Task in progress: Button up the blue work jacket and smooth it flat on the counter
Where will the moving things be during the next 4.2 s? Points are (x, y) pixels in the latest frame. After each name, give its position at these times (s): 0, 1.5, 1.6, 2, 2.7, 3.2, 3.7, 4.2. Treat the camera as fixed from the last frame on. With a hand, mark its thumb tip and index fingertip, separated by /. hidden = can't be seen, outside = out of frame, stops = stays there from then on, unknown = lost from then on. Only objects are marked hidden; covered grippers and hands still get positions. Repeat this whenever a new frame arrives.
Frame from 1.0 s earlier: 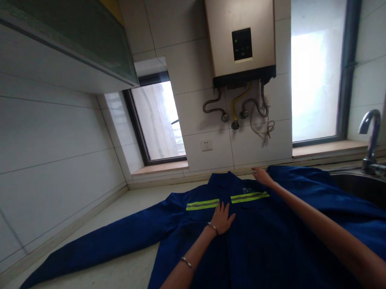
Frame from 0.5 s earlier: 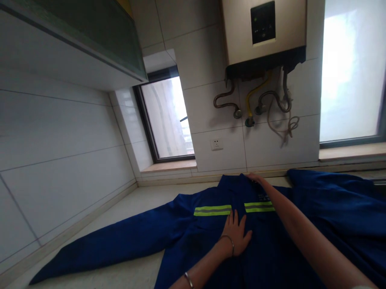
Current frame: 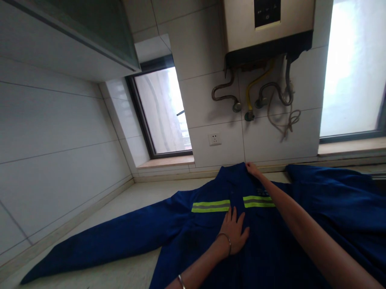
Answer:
left hand: (249, 227)/(244, 212) (166, 209)/(158, 205) stops
right hand: (246, 166)/(245, 168) (252, 175)/(252, 175) (249, 175)/(250, 175) (244, 168)/(247, 169) (231, 187)/(239, 180) (233, 191)/(239, 184) unknown

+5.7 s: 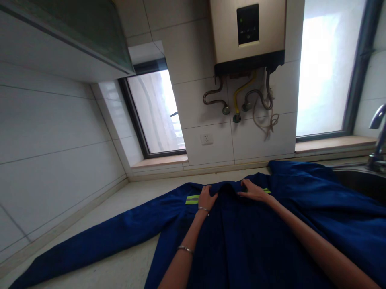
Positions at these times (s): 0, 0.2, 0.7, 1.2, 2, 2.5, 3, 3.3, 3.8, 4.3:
left hand: (217, 194)/(214, 188) (213, 198)/(212, 193) (210, 188)/(212, 190) (206, 185)/(208, 190) (237, 192)/(237, 192) (234, 187)/(236, 183) (240, 194)/(238, 191) (235, 186)/(229, 186) (216, 183)/(213, 188) (216, 175)/(215, 180)
right hand: (241, 194)/(242, 188) (237, 197)/(239, 191) (240, 186)/(237, 184) (241, 182)/(237, 183) (239, 177)/(236, 173) (239, 175)/(237, 168) unknown

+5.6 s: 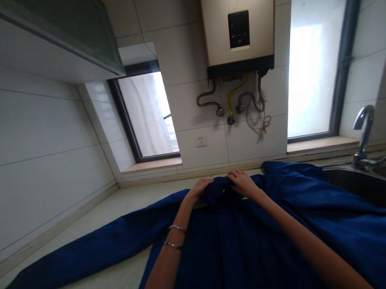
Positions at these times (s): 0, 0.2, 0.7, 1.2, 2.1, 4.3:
right hand: (233, 184)/(226, 177) (239, 179)/(232, 177) (241, 175)/(235, 170) (219, 186)/(223, 195) (217, 204)/(210, 194) unknown

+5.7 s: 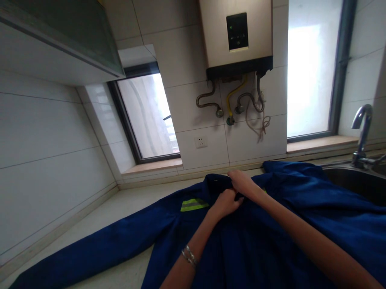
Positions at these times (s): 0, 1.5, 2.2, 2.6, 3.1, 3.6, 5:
blue work jacket with reflective stripes: (224, 233) (223, 226) (223, 225) (223, 224) (223, 226) stops
left hand: (241, 197)/(240, 194) (217, 181)/(216, 177) (227, 197)/(224, 188) (226, 198)/(224, 189) (226, 199)/(224, 190) (227, 198)/(225, 188) (220, 197)/(219, 189)
right hand: (234, 180)/(230, 180) (235, 180)/(237, 180) (233, 172)/(230, 172) (211, 174)/(212, 175) (205, 176)/(207, 175) unknown

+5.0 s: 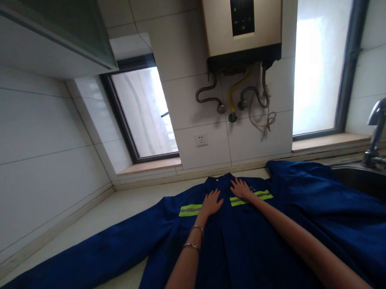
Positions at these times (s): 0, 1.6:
blue work jacket with reflective stripes: (227, 236) (231, 255)
left hand: (223, 200)/(221, 192) (212, 223)/(210, 210)
right hand: (231, 188)/(232, 180) (299, 176)/(296, 173)

